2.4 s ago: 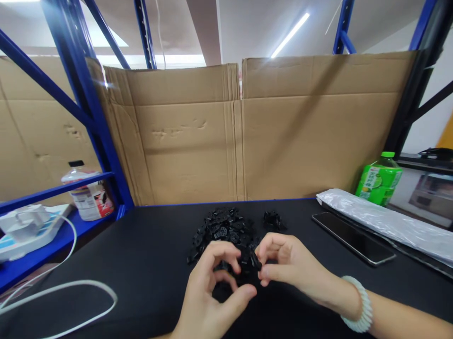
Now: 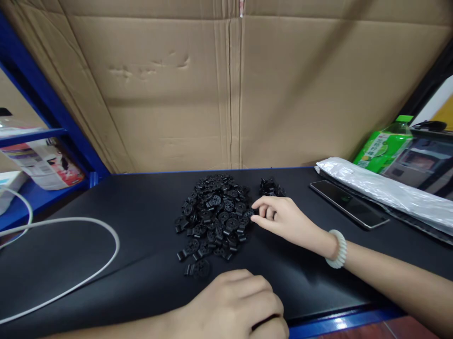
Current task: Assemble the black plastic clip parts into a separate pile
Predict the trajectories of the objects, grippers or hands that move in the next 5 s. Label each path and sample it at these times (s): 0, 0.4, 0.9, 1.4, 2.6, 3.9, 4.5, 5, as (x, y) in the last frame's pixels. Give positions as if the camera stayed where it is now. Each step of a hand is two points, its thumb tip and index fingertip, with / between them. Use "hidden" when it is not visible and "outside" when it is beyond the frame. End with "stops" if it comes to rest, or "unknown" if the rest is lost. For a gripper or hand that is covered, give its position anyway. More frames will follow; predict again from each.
large pile of black plastic clips: (214, 217) (214, 217) (214, 217) (214, 217) (214, 217) (214, 220) (211, 206) (212, 206)
black plastic clip: (253, 213) (254, 208) (256, 250) (258, 258) (266, 217) (272, 196) stops
left hand: (284, 323)/(286, 336) (283, 318)/(294, 314) (261, 261)/(263, 248) (263, 266)/(269, 251) (246, 250)/(262, 252) (204, 270)/(201, 207) (213, 243)/(208, 191) (271, 335)/(287, 289)
right hand: (253, 218)/(252, 214) (256, 209)/(257, 204) (251, 252)/(254, 236) (264, 271)/(246, 257) (276, 227)/(252, 202) (231, 238)/(234, 198) (210, 223)/(216, 191) (238, 239)/(241, 228)

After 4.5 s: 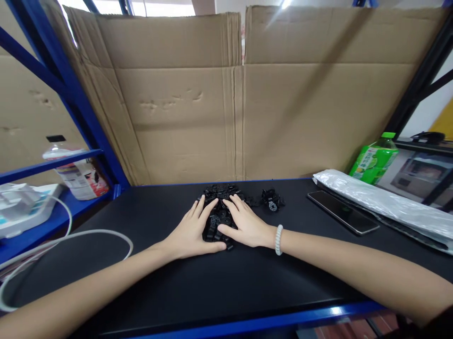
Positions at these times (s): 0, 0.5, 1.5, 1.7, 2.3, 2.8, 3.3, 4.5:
black plastic clip: hidden (253, 234) (260, 236) (259, 236) (268, 251) (267, 255) (269, 243) (273, 249)
left hand: (222, 245)/(217, 199) (271, 314)/(283, 276) (267, 249)/(263, 237) (265, 247)/(263, 234) (275, 259)/(275, 249) (279, 266)/(274, 258) (265, 245)/(267, 248) (263, 248)/(273, 257)
right hand: (220, 227)/(224, 200) (244, 241)/(246, 232) (255, 236)/(254, 227) (262, 227)/(254, 225) (274, 261)/(245, 241) (277, 263)/(256, 254) (272, 245)/(256, 239) (258, 218)/(252, 228)

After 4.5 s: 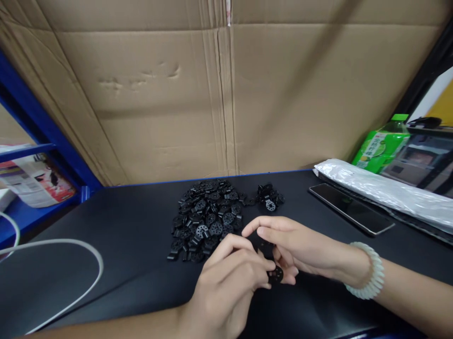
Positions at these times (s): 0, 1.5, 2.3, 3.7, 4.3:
black plastic clip: hidden hidden (255, 233) (259, 270) (258, 273)
left hand: (259, 271)/(273, 289) (271, 302)/(292, 293) (256, 251)/(255, 240) (267, 277)/(271, 266) (261, 277)/(266, 275)
right hand: (252, 226)/(245, 238) (255, 212)/(252, 207) (252, 248)/(249, 222) (269, 280)/(242, 265) (269, 290)/(249, 272)

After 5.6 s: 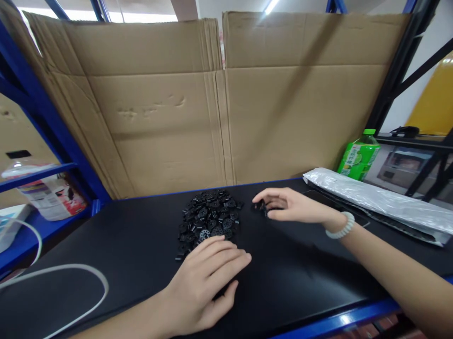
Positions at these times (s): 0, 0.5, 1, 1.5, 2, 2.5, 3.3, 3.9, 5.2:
black plastic clip: hidden hidden (246, 247) (246, 257) (240, 264) (242, 274) (244, 272) (251, 259) (254, 271)
left hand: (231, 280)/(254, 261) (235, 275)/(241, 260) (240, 292)/(251, 259) (243, 289)/(243, 266) (244, 272)/(249, 256) (248, 281)/(252, 267) (252, 279)/(259, 268) (238, 275)/(244, 277) (244, 296)/(253, 308)
right hand: (267, 217)/(254, 205) (262, 214)/(249, 212) (253, 252)/(240, 248) (250, 247)/(243, 256) (250, 281)/(225, 264) (250, 285)/(230, 274) (249, 283)/(229, 274) (256, 273)/(230, 252) (253, 277)/(263, 274)

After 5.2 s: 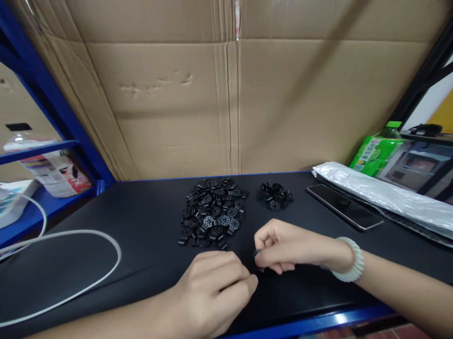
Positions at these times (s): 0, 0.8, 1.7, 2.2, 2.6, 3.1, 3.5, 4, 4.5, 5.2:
black plastic clip: hidden hidden (244, 243) (246, 251) (246, 259) (246, 265) (246, 262) (259, 231) hidden hidden
left hand: (248, 284)/(257, 296) (243, 293)/(262, 293) (239, 248)/(237, 249) (249, 266)/(240, 252) (248, 267)/(252, 256) (255, 270)/(264, 262) (246, 265)/(257, 259) (237, 265)/(254, 262) (249, 293)/(267, 301) (239, 266)/(251, 244)
right hand: (257, 265)/(268, 263) (268, 212)/(250, 205) (248, 242)/(242, 238) (245, 261)/(244, 251) (250, 272)/(232, 248) (249, 280)/(232, 261) (248, 274)/(232, 259) (269, 244)/(244, 228) (263, 226)/(240, 216) (254, 233)/(244, 225)

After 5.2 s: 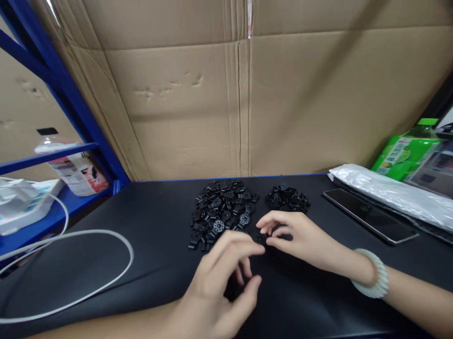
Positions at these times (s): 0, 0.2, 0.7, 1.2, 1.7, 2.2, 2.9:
black plastic clip: (262, 238) (255, 254) (262, 266) (262, 265) (264, 262) (262, 273) (271, 237)
left hand: (253, 278)/(267, 256) (256, 268)/(254, 241) (262, 276)/(268, 260) (261, 273)/(275, 259) (267, 270)/(280, 258) (265, 276)/(282, 276) (254, 264)/(266, 236)
right hand: (268, 241)/(257, 232) (262, 260)/(259, 243) (263, 269)/(247, 244) (271, 278)/(240, 253) (276, 277)/(244, 257) (267, 278)/(243, 257) (286, 245)/(267, 227)

